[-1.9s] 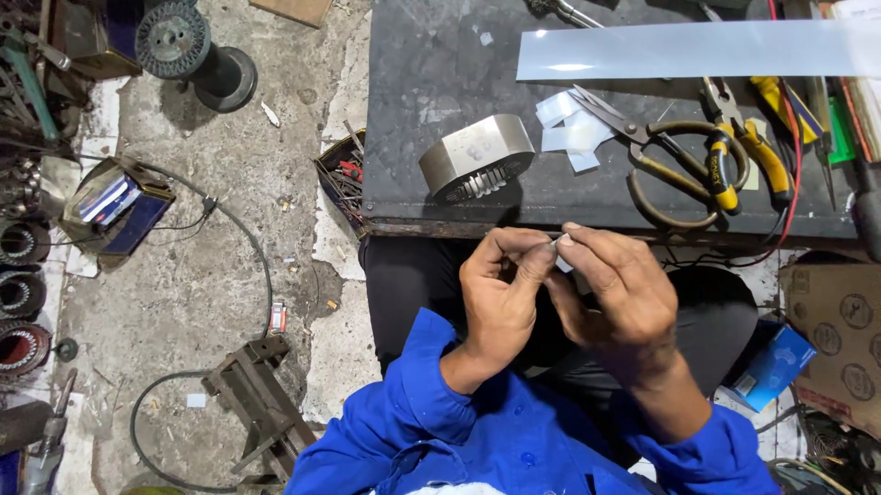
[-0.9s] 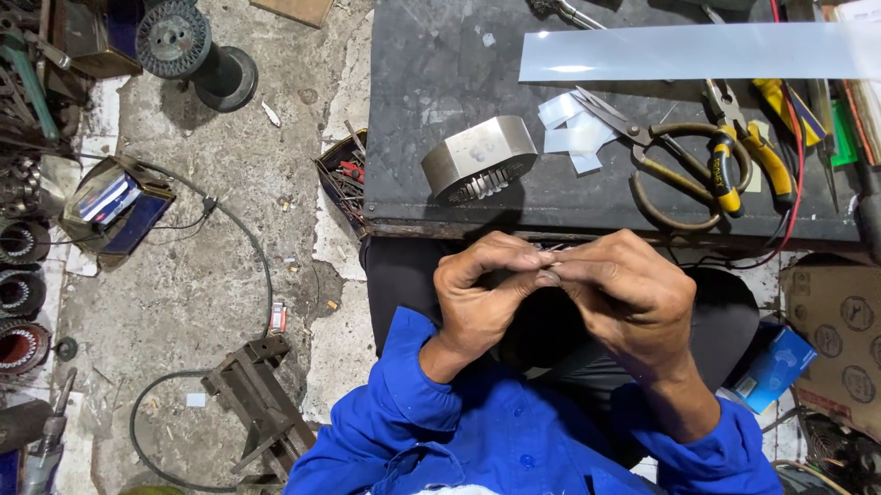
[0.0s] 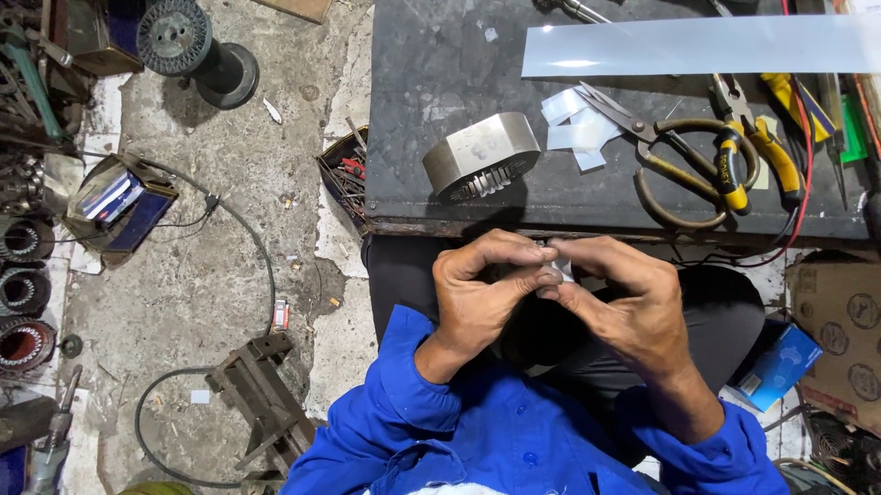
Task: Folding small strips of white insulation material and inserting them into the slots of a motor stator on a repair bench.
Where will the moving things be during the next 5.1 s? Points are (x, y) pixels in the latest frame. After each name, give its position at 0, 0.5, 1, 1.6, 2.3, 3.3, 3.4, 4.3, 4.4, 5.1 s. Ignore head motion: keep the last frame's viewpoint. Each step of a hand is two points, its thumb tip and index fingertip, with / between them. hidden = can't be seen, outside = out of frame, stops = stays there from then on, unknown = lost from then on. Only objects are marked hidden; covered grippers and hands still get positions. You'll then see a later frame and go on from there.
metal motor stator: (482, 157) (482, 157) (482, 157) (482, 157) (509, 120) (516, 124) (518, 121) (516, 122) (515, 123) (524, 127)
small white insulation piece: (560, 268) (553, 265) (546, 265) (554, 232) (531, 166) hidden hidden hidden hidden hidden
left hand: (558, 275)/(541, 258) (541, 263)/(530, 250) (535, 259)/(517, 248) (481, 236)/(405, 176) (514, 108)/(492, 103) (535, 127)/(503, 111) (538, 126)/(503, 111) (530, 121)/(507, 106) (530, 125)/(506, 108) (531, 137)/(511, 114)
right hand: (550, 276)/(553, 245) (538, 276)/(546, 246) (529, 285)/(537, 243) (554, 244)/(562, 222) (537, 172)/(539, 166) (538, 172)/(539, 173) (532, 172)/(532, 174) (534, 174)/(541, 173) (530, 178)/(541, 171) (533, 176)/(570, 118)

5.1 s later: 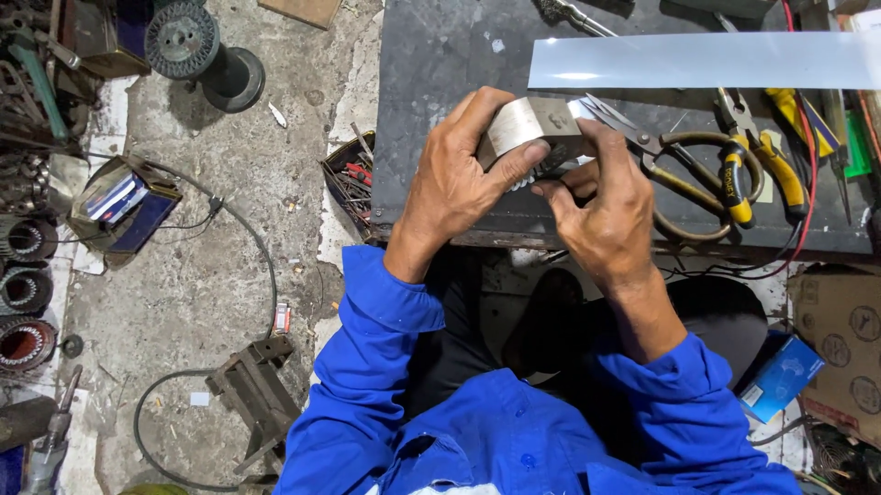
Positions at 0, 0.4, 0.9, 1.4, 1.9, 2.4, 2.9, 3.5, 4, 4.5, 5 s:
metal motor stator: (534, 135) (532, 139) (513, 156) (508, 155) (504, 159) (511, 160) (502, 162) (513, 158) (540, 151) (529, 149) (529, 149)
small white insulation piece: hidden hidden hidden hidden hidden (618, 157) (611, 158) (617, 160) (615, 163) (545, 254) (558, 255)
left hand: (542, 146)/(522, 122) (541, 155)/(525, 123) (530, 176)/(504, 127) (516, 177)/(514, 97) (495, 158)/(502, 92) (504, 157)/(505, 105) (486, 157)/(492, 117) (508, 150)/(509, 107) (517, 130)/(528, 110) (551, 260)/(542, 206) (552, 254)/(549, 235)
right hand: (541, 184)/(579, 127) (546, 186)/(579, 131) (555, 175)/(554, 141) (576, 166)/(577, 126) (586, 156)/(583, 135) (621, 158)/(620, 151) (616, 153)/(612, 144) (622, 157)/(620, 147) (620, 157)/(618, 150) (568, 245)/(559, 257) (567, 251)/(567, 246)

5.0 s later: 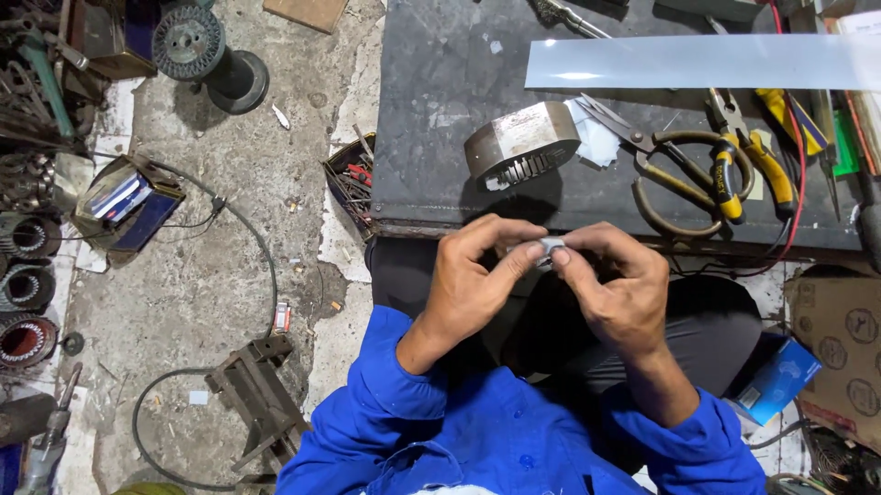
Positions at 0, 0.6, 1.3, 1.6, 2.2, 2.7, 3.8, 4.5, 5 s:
small white insulation piece: (551, 247) (553, 262) (556, 252) (551, 255) (557, 260) (558, 252) (570, 270) (576, 272) (564, 256)
left hand: (545, 246)/(542, 228) (549, 252)/(555, 246) (554, 248)/(558, 241) (551, 236)/(555, 233) (559, 240)/(557, 244) (558, 238)/(560, 230) (569, 265)/(571, 262) (572, 272)/(570, 266) (600, 289)/(583, 220)
right hand: (560, 245)/(560, 241) (563, 267)/(553, 262) (560, 252)/(554, 250) (562, 258)/(555, 251) (563, 251)/(563, 251) (571, 259)/(565, 250) (577, 267)/(578, 270) (574, 277)/(579, 276) (569, 278)/(574, 275)

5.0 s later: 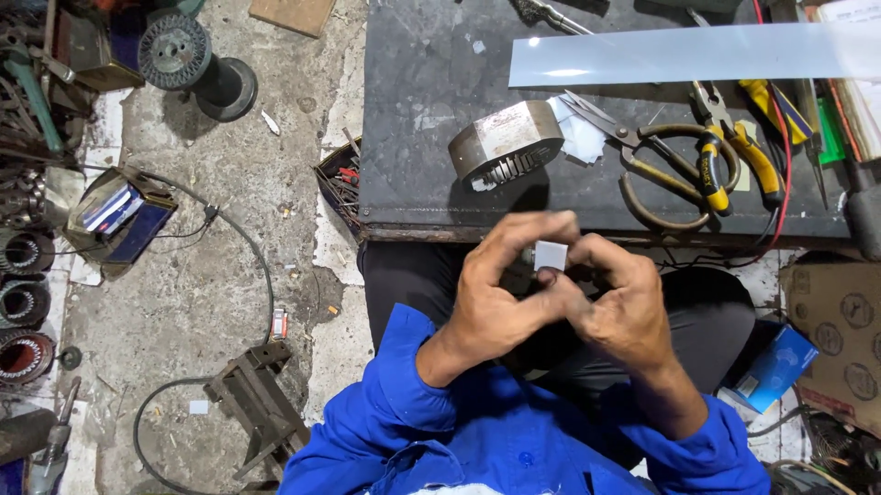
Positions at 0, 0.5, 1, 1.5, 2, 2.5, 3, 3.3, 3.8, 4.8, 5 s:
left hand: (586, 289)/(567, 220) (559, 259)/(567, 246) (557, 256)/(564, 252) (554, 257)/(561, 250) (556, 254)/(564, 244) (552, 243)/(555, 237) (558, 242)/(557, 237) (560, 244)/(559, 239) (556, 239)/(561, 239) (558, 261)/(556, 246) (545, 259)/(548, 239)
right hand: (558, 277)/(563, 274) (568, 257)/(571, 259) (574, 269)/(560, 267) (568, 270)/(561, 262) (566, 264)/(563, 257) (563, 261)/(562, 256) (564, 253)/(564, 250) (566, 250)/(560, 251) (575, 250)/(572, 248) (714, 174)/(717, 147) (680, 163)/(740, 120)

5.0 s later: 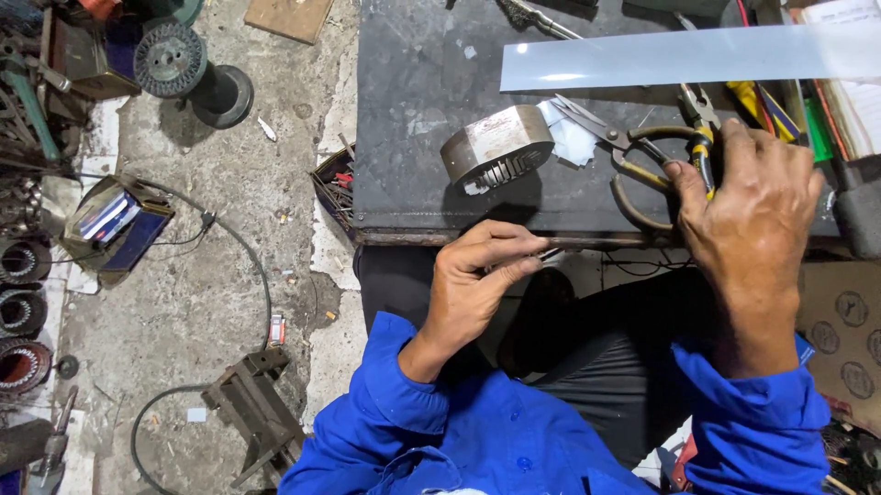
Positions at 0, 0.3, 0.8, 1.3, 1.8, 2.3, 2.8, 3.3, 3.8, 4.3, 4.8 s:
small white insulation piece: (540, 253) (503, 258) (478, 223) (489, 238) (509, 246) (512, 247) (513, 249) (514, 248) (517, 256) (526, 249) (530, 243)
yellow and black pliers: (712, 135) (715, 142) (684, 176) (751, 174) (614, 260) (606, 264) (593, 267) (592, 266) (593, 274) (588, 277) (575, 276)
left hand: (537, 261)/(540, 241) (528, 265)/(521, 255) (496, 227)/(497, 220) (509, 241)/(516, 239) (531, 251)/(540, 252) (533, 255)/(534, 251) (536, 261)/(533, 255) (533, 259)/(535, 259) (536, 272)/(540, 269) (540, 262)/(523, 272) (543, 256)/(533, 263)
right hand: (670, 165)/(728, 122) (725, 146)/(752, 119) (655, 184)/(706, 158) (741, 195)/(777, 152) (648, 263)/(607, 224) (620, 261)/(599, 234) (618, 272)/(599, 264) (620, 271)/(600, 259) (616, 272)/(596, 257) (605, 282)/(590, 269) (575, 283)/(569, 267)

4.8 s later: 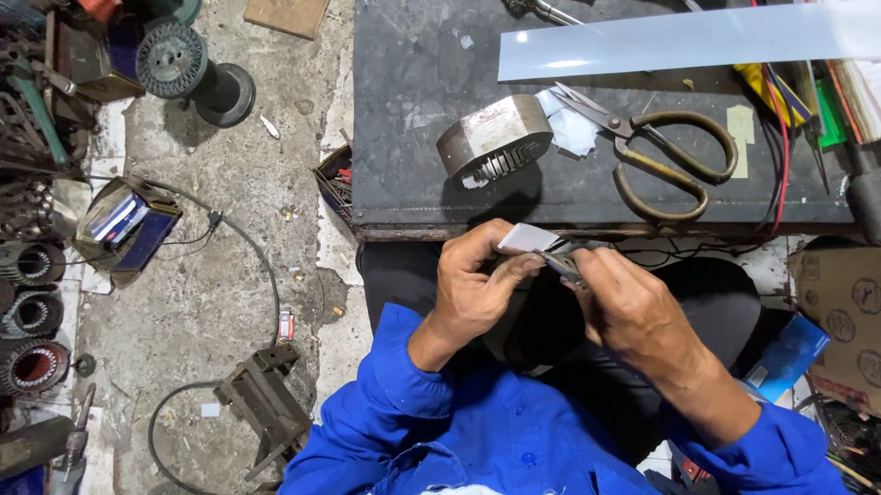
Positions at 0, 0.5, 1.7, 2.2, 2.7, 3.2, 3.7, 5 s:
small white insulation piece: (527, 238) (515, 215) (569, 256) (565, 262) (511, 224) (510, 231) (511, 240) (521, 235)
yellow and black pliers: (574, 271) (551, 262) (640, 283) (659, 264) (604, 254) (602, 252) (595, 260) (580, 268)
left hand: (541, 250)/(531, 258) (518, 222)/(528, 230) (559, 257)/(560, 251) (575, 270)/(578, 256) (530, 237)/(538, 234) (532, 241)/(537, 234) (534, 247)/(533, 241) (536, 246)/(530, 248)
right hand: (576, 277)/(570, 260) (544, 271)/(551, 247) (598, 266)/(603, 253) (591, 266)/(613, 249) (604, 265)/(594, 222) (628, 254)/(600, 216) (618, 268)/(610, 271) (597, 272)/(594, 273)

